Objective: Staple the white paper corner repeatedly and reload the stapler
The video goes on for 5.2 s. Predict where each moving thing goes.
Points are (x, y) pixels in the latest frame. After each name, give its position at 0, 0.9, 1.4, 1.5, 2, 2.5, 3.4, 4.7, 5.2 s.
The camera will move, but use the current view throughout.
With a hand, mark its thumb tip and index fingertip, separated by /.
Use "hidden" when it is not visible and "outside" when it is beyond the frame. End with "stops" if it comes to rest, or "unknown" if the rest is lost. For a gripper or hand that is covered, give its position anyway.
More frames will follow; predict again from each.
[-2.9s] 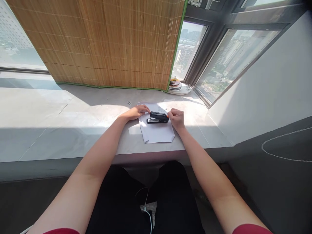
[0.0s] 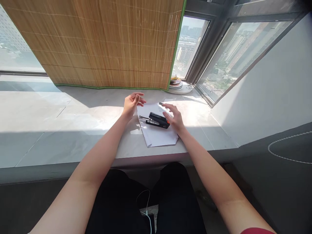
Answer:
black stapler with orange button: (158, 120) (158, 120) (162, 115) (161, 116) (161, 116) (161, 116) (161, 120) (176, 114) (174, 114)
white paper sheets: (157, 127) (157, 127) (157, 127) (157, 127) (157, 127) (157, 127) (157, 127) (155, 128) (158, 133)
strip of metal staples: hidden (138, 102) (149, 106) (150, 108) (150, 113) (149, 113) hidden hidden hidden
strip of metal staples: (161, 104) (168, 111) hidden hidden hidden hidden hidden (175, 104) (175, 104)
left hand: (143, 98)/(143, 98) (138, 100)/(139, 99) (151, 109)/(150, 107) (152, 111)/(150, 109) (152, 116)/(153, 109) (151, 117)/(153, 111) (156, 124)/(158, 111) (144, 107)/(144, 103) (162, 128)/(168, 122)
right hand: (165, 113)/(162, 106) (168, 112)/(167, 113) (162, 117)/(162, 112) (161, 118)/(161, 113) (161, 118)/(161, 113) (161, 118)/(161, 113) (161, 121)/(161, 114) (174, 116)/(173, 110) (174, 114)/(168, 109)

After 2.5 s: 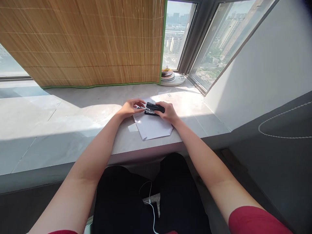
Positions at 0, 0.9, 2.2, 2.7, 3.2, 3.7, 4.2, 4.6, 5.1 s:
black stapler with orange button: (155, 109) (154, 113) (170, 106) (167, 105) (166, 106) (165, 106) (164, 107) (168, 103) (171, 102)
left hand: (144, 111)/(145, 105) (149, 117)/(150, 105) (136, 101)/(136, 98) (156, 121)/(162, 114) (156, 121)/(162, 114) (156, 121)/(162, 114) (156, 121)/(161, 114) (156, 121)/(160, 115) (153, 112)/(155, 109)
right hand: (155, 111)/(154, 106) (154, 114)/(153, 107) (167, 107)/(166, 102) (167, 106)/(160, 101) (166, 106)/(158, 102) (166, 107)/(158, 103) (164, 108)/(156, 106) (170, 103)/(164, 96) (172, 104)/(172, 101)

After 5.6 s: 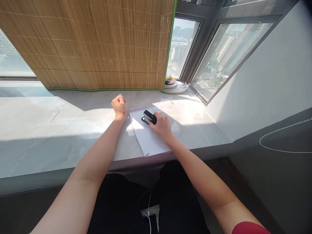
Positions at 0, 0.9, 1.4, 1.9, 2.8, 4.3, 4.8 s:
black stapler with orange button: (149, 118) (148, 118) (178, 118) (178, 118) (178, 118) (146, 118) (157, 114)
white paper sheets: (150, 132) (150, 132) (150, 132) (150, 132) (150, 132) (147, 130) (156, 126)
left hand: (120, 95)/(123, 104) (120, 98)/(121, 105) (121, 99)/(122, 105) (122, 99)/(120, 105) (85, 91)/(93, 104) (101, 90)/(102, 102) (132, 105)/(135, 104)
right hand: (149, 121)/(152, 120) (148, 123)/(148, 115) (189, 110)/(187, 114) (187, 109)/(187, 113) (128, 108)/(127, 104) (148, 123)/(146, 116) (158, 120)/(157, 115)

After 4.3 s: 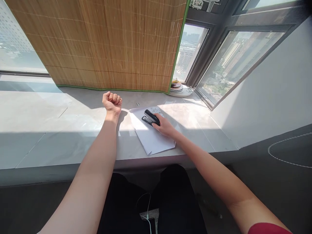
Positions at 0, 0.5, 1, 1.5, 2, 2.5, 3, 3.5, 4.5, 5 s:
black stapler with orange button: (151, 119) (162, 116) (160, 115) (158, 118) (160, 118) (158, 119) (166, 111) (162, 113) (158, 121) (159, 121)
white paper sheets: (152, 131) (161, 127) (158, 129) stops
strip of metal staples: hidden hidden hidden hidden hidden hidden hidden hidden (158, 110) (169, 108)
left hand: (109, 89)/(109, 100) (137, 105)/(140, 104) (135, 103)/(138, 101) (149, 114)/(150, 113) (148, 114)/(149, 113) (142, 112)/(147, 113) (145, 100)/(147, 108) (148, 101)/(149, 109) (158, 111)/(155, 108) (138, 99)/(139, 98)
right hand: (153, 124)/(151, 117) (163, 121)/(162, 116) (160, 118)/(161, 113) (160, 121)/(158, 115) (173, 113)/(172, 121) (164, 115)/(164, 115) (170, 113)/(167, 110) (166, 116)/(164, 113) (162, 118)/(159, 114) (171, 112)/(168, 110)

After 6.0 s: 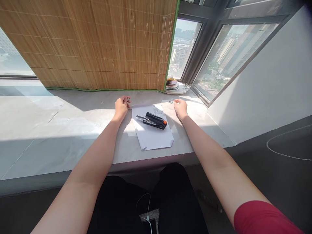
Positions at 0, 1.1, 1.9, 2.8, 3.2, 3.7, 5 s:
black stapler with orange button: (156, 121) (158, 113) (159, 113) (158, 120) (174, 107) (169, 110) (166, 112)
strip of metal staples: (129, 101) (146, 110) (146, 111) hidden hidden hidden hidden
left hand: (128, 97)/(130, 99) (151, 112)/(150, 111) (151, 112)/(150, 112) (153, 123)/(154, 112) (140, 109)/(140, 106) (135, 104)/(137, 106) (158, 125)/(163, 120)
right hand: (174, 103)/(174, 103) (159, 117)/(157, 111) (160, 116)/(158, 109) (157, 121)/(156, 115) (175, 108)/(174, 104) (170, 112)/(166, 106) (164, 109)/(159, 107)

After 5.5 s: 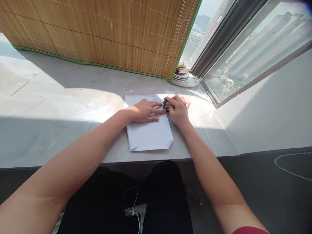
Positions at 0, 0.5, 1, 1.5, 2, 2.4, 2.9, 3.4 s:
black stapler with orange button: (169, 105) (167, 105) (172, 102) (179, 99) (147, 111) (147, 111) (147, 109) (180, 117)
white paper sheets: (149, 122) (148, 122) (147, 122) (147, 123) (147, 123) (147, 123) (148, 123) (180, 130)
left hand: (159, 120)/(165, 114) (158, 120)/(165, 114) (158, 119)/(164, 113) (134, 76)/(134, 89) (106, 65)/(108, 83) (106, 65)/(107, 83) (108, 65)/(107, 82) (109, 65)/(109, 83)
right hand: (169, 102)/(163, 101) (167, 104)/(161, 106) (177, 98)/(172, 96) (179, 103)/(180, 102) (158, 106)/(160, 110) (182, 112)/(182, 117) (148, 115)/(149, 111) (188, 114)/(187, 116)

